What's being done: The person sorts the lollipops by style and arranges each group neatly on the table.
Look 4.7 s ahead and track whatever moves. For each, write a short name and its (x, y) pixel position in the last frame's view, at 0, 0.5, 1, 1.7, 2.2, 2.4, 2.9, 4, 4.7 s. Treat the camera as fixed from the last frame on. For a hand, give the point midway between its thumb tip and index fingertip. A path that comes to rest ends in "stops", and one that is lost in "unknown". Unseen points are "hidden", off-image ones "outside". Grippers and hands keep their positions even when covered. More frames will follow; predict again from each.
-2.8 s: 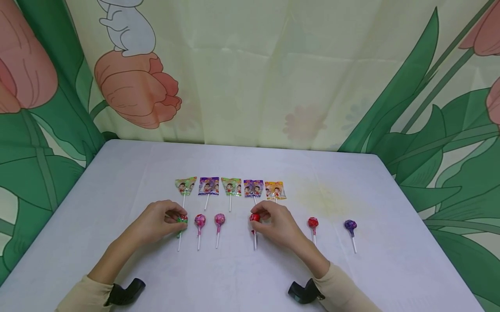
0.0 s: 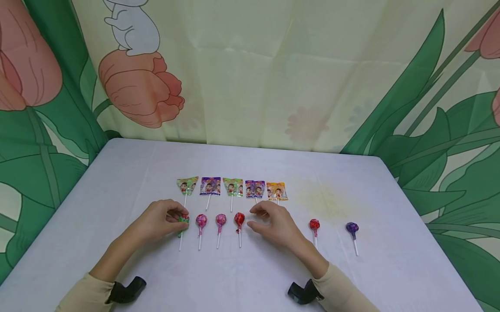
right hand: (252, 220) (258, 222) (264, 222) (274, 221) (284, 219) (288, 218) (298, 218) (316, 221) (314, 224)

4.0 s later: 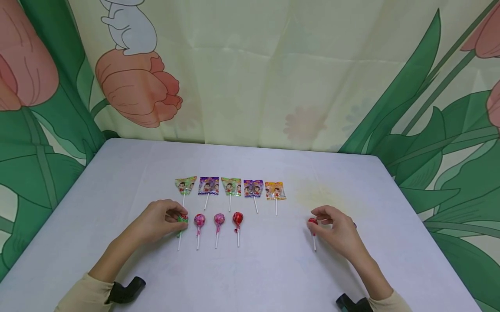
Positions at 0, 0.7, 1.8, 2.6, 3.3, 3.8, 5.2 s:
red round lollipop: (313, 229) (313, 228) (311, 227) (304, 225) (294, 222) (287, 221) (267, 221)
right hand: (314, 220) (312, 223) (310, 222) (302, 219) (292, 217) (284, 216) (264, 217)

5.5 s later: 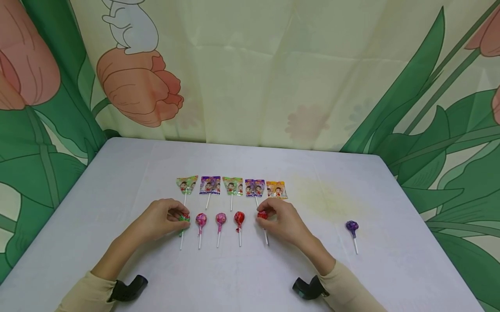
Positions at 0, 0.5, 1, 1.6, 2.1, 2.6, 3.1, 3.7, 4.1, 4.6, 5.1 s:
right hand: (260, 217) (257, 218) (256, 219) (257, 218) (266, 218) (275, 220) (283, 221) (293, 222) (299, 222) (308, 220) (319, 217)

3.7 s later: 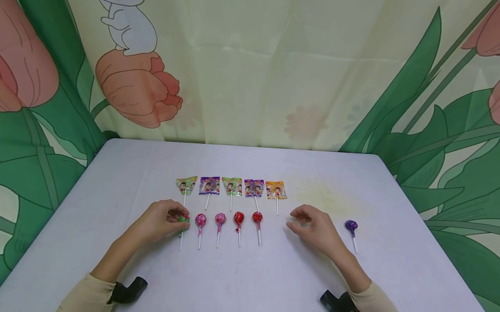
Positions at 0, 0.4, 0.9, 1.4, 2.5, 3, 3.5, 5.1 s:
right hand: (292, 221) (299, 221) (308, 220) (318, 216) (350, 216) (356, 221) (353, 226) (346, 220)

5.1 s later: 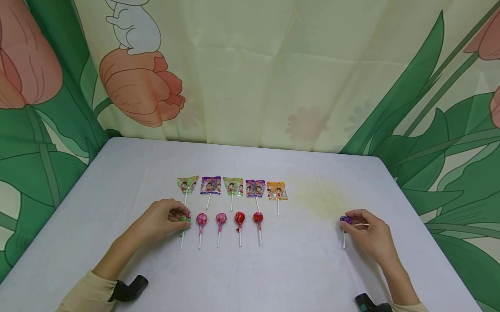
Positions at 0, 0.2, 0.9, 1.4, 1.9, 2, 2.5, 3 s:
purple round lollipop: (345, 226) (343, 225) (331, 226) (320, 225) (308, 224) (306, 225) (295, 225) hidden
right hand: (347, 221) (344, 220) (332, 221) (321, 220) (309, 220) (307, 220) (295, 222) unknown

